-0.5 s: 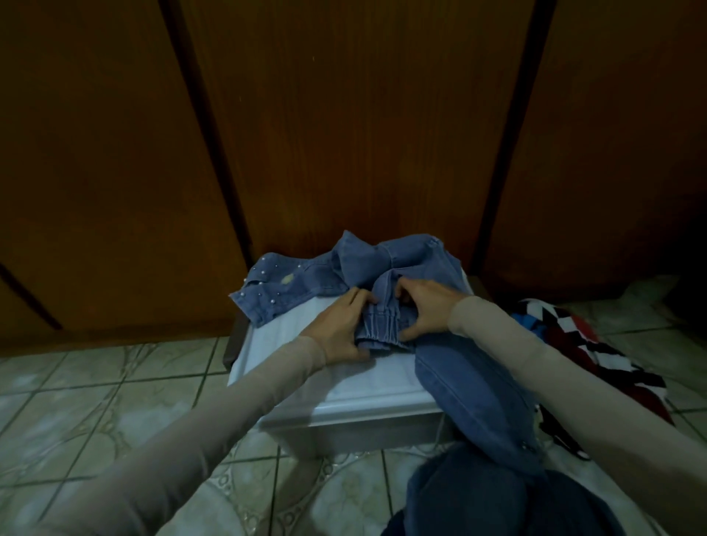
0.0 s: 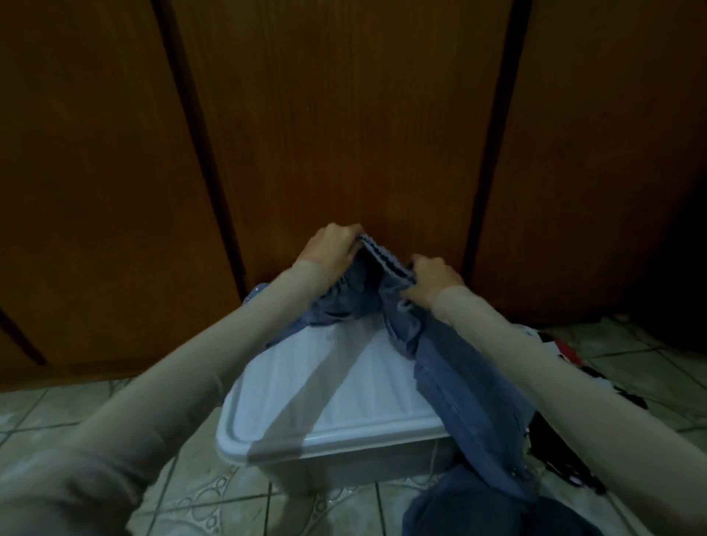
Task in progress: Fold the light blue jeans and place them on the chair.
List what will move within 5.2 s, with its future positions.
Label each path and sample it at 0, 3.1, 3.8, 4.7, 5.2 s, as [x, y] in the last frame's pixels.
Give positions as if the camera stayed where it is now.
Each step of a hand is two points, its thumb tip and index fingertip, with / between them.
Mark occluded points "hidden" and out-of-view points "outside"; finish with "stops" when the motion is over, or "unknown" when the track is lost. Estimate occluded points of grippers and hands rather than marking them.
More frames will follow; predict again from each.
light blue jeans: [403, 315] [367, 336] [367, 352] [374, 356] [374, 354]
left hand: [357, 237]/[357, 237] [251, 309]/[255, 302] [350, 398]/[349, 338] [368, 325]/[371, 315] [369, 330]/[370, 319]
right hand: [401, 291]/[408, 267] [293, 374]/[289, 367] [399, 374]/[403, 334] [427, 308]/[423, 289] [454, 300]/[449, 284]

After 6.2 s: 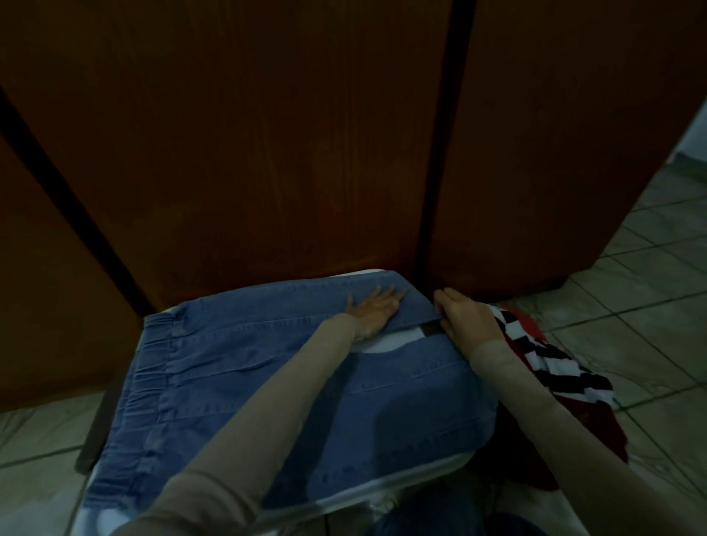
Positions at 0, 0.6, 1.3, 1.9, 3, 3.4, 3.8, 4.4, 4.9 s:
light blue jeans: [298, 381] [301, 386] [301, 386] [287, 399] [312, 361] [298, 341] [305, 343] [322, 367] [341, 367]
left hand: [398, 306]/[401, 289] [377, 320]/[376, 292] [294, 452]/[296, 378] [254, 497]/[257, 476] [258, 315]/[250, 322] [243, 307]/[237, 287] [277, 316]/[267, 300] [309, 354]/[308, 320] [318, 344]/[315, 311]
right hand: [446, 311]/[438, 305] [399, 344]/[395, 317] [335, 428]/[323, 379] [351, 492]/[318, 422] [405, 339]/[415, 327] [404, 286]/[410, 288] [393, 292]/[401, 300] [402, 357]/[412, 317] [474, 310]/[463, 312]

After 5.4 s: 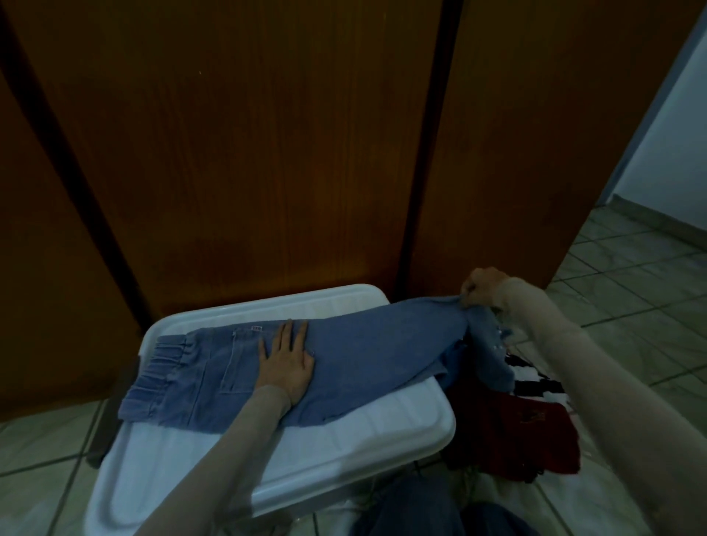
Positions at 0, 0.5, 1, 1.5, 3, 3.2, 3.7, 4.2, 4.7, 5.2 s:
light blue jeans: [331, 365] [332, 363] [330, 363] [302, 364] [307, 364] [307, 364] [311, 363] [303, 364] [266, 380] [268, 373]
left hand: [308, 344]/[301, 316] [307, 343]/[302, 315] [315, 346]/[317, 318] [409, 308]/[403, 307] [271, 375]/[256, 333] [223, 356]/[187, 323] [216, 367]/[190, 342] [172, 337]/[174, 307] [92, 390]/[91, 350] [321, 375]/[323, 349]
right hand: [457, 306]/[462, 301] [509, 284]/[501, 284] [451, 354]/[449, 358] [441, 340]/[440, 349] [309, 386]/[312, 350] [286, 424]/[291, 363] [267, 426]/[261, 379] [253, 416]/[238, 390] [167, 453]/[158, 427] [396, 373]/[401, 377]

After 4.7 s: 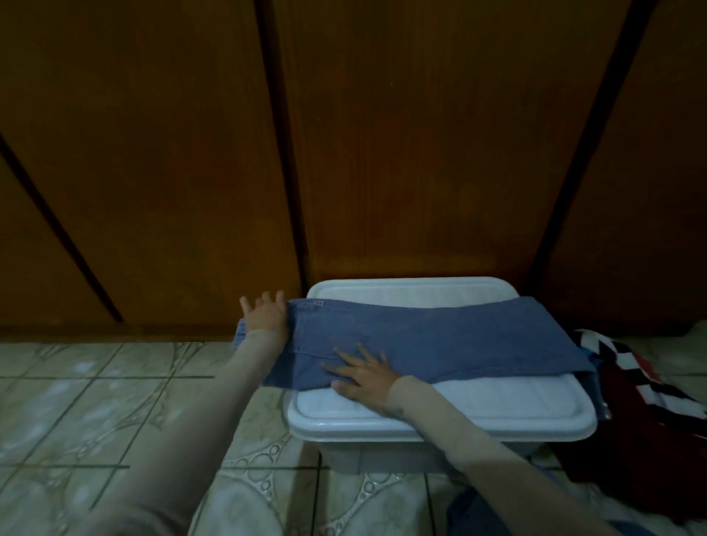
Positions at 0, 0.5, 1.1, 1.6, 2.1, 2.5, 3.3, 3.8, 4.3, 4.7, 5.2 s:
light blue jeans: [409, 340] [400, 340] [394, 345] [411, 343] [374, 341] [384, 342] [420, 346] [403, 351] [406, 351] [408, 352] [414, 343]
left hand: [281, 322]/[281, 295] [452, 349]/[453, 328] [488, 328]/[486, 325] [410, 302]/[430, 329] [336, 314]/[325, 315] [386, 318]/[379, 323] [372, 312]/[364, 298] [329, 329]/[323, 329] [322, 348]/[311, 343] [372, 370]/[376, 337] [347, 358]/[376, 331]
right hand: [333, 377]/[323, 359] [530, 361]/[533, 367] [538, 336]/[536, 344] [481, 314]/[475, 293] [453, 355]/[437, 335] [523, 336]/[509, 325] [524, 369]/[521, 360] [464, 365]/[471, 366] [430, 379]/[421, 370] [431, 350]/[424, 330] [461, 338]/[459, 325]

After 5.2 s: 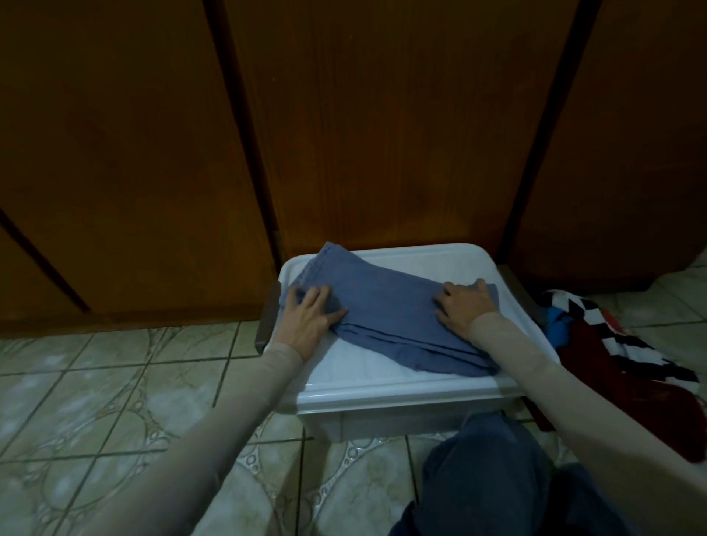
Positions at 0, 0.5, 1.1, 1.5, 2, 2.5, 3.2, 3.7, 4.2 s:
light blue jeans: [389, 313] [405, 314] [395, 320] [395, 314] [390, 303] stops
left hand: [323, 331]/[350, 303] [353, 306]/[354, 270] [339, 362]/[369, 330] [360, 368]/[363, 341] [344, 320]/[342, 350] [348, 313]/[336, 318] [358, 337]/[334, 330] [346, 321]/[344, 330] [362, 317]/[355, 290]
right hand: [435, 305]/[434, 292] [457, 326]/[449, 329] [465, 344]/[431, 329] [452, 357]/[428, 326] [433, 326]/[434, 333] [428, 320]/[442, 312] [397, 313]/[410, 282] [403, 297]/[414, 280] [405, 312]/[400, 278]

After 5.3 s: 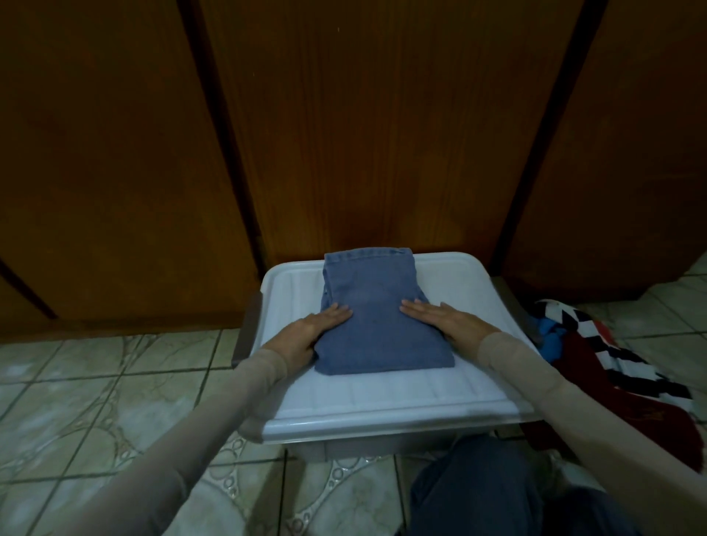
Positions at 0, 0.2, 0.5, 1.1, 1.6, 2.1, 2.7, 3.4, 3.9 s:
light blue jeans: [378, 312] [377, 310] [380, 305] [382, 317] [380, 310] [380, 310] [380, 310] [378, 314] [470, 297]
left hand: [360, 335]/[359, 317] [329, 346]/[345, 305] [338, 325]/[347, 319] [326, 291]/[330, 311] [345, 277]/[335, 255] [373, 288]/[366, 264] [374, 283]/[360, 264] [362, 293]/[333, 278] [454, 276]/[418, 253]
right hand: [433, 330]/[409, 303] [405, 295]/[413, 288] [407, 328]/[414, 316] [428, 275]/[423, 297] [421, 286]/[439, 262] [390, 295]/[398, 271] [386, 287]/[400, 267] [401, 295]/[429, 281] [498, 278]/[531, 264]

